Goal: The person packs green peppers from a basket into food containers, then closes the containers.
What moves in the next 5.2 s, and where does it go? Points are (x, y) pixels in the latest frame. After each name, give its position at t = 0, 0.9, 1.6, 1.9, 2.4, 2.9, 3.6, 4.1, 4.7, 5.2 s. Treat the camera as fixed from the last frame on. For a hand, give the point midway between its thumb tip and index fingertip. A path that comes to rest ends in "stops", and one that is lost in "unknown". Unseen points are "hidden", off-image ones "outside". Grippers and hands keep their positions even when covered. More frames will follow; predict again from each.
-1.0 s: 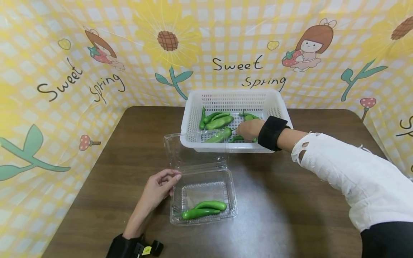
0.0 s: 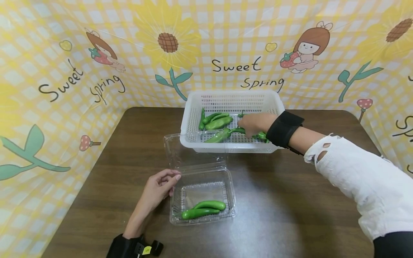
slender curved green pepper: (241, 130) (247, 129) (247, 139) (244, 148) (231, 160) (217, 168) (206, 184) (204, 190) (202, 196) (201, 198)
right hand: (239, 133) (244, 132) (244, 141) (243, 151) (234, 164) (222, 171) (208, 186) (206, 189) (206, 196) (204, 196)

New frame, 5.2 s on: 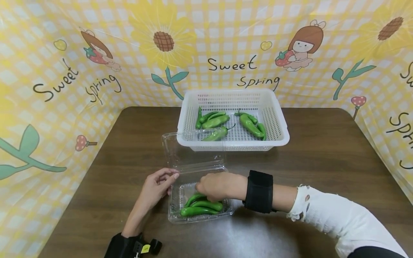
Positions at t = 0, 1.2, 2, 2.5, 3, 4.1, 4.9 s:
right hand: (201, 195) (199, 195) (205, 179) (223, 157) (235, 133) (217, 103) (209, 106)

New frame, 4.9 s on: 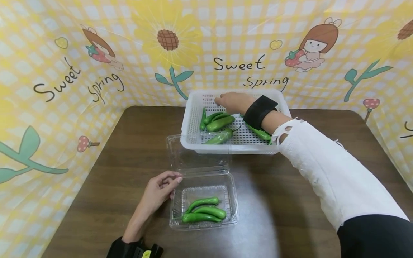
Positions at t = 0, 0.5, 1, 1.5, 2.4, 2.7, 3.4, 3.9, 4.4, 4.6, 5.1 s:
pair of green peppers: (216, 116) (216, 116) (216, 116) (214, 118) (215, 118) (215, 117) (219, 116) (221, 117) (227, 118) (230, 118) (234, 119)
right hand: (214, 107) (211, 110) (210, 114) (211, 115) (210, 115) (215, 115) (219, 117) (222, 118) (228, 119) (231, 120) (236, 120)

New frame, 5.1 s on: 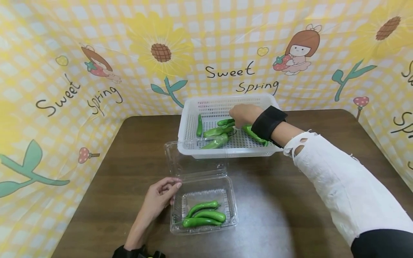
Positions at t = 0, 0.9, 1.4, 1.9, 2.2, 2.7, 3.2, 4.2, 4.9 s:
pair of green peppers: (227, 123) (239, 128) (247, 132) (250, 139) (249, 148) (240, 163) (228, 174) (203, 190) (201, 196)
right hand: (230, 124) (245, 129) (251, 134) (254, 143) (252, 151) (246, 164) (235, 175) (208, 188) (207, 195)

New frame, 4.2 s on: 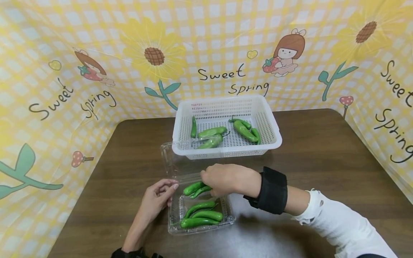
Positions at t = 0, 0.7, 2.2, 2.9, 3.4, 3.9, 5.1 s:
pair of green peppers: (197, 189) (195, 195) (195, 199) (195, 200) (197, 200) stops
right hand: (203, 186) (202, 194) (199, 198) (200, 196) (199, 197) (199, 195) (220, 169)

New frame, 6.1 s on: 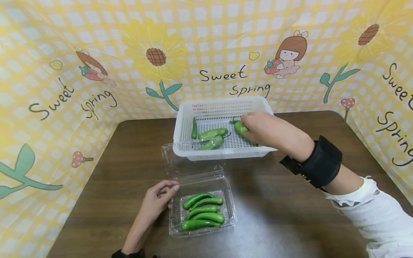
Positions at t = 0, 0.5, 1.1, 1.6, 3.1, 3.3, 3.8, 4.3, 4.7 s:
right hand: (238, 131) (240, 119) (241, 115) (241, 115) (240, 129) stops

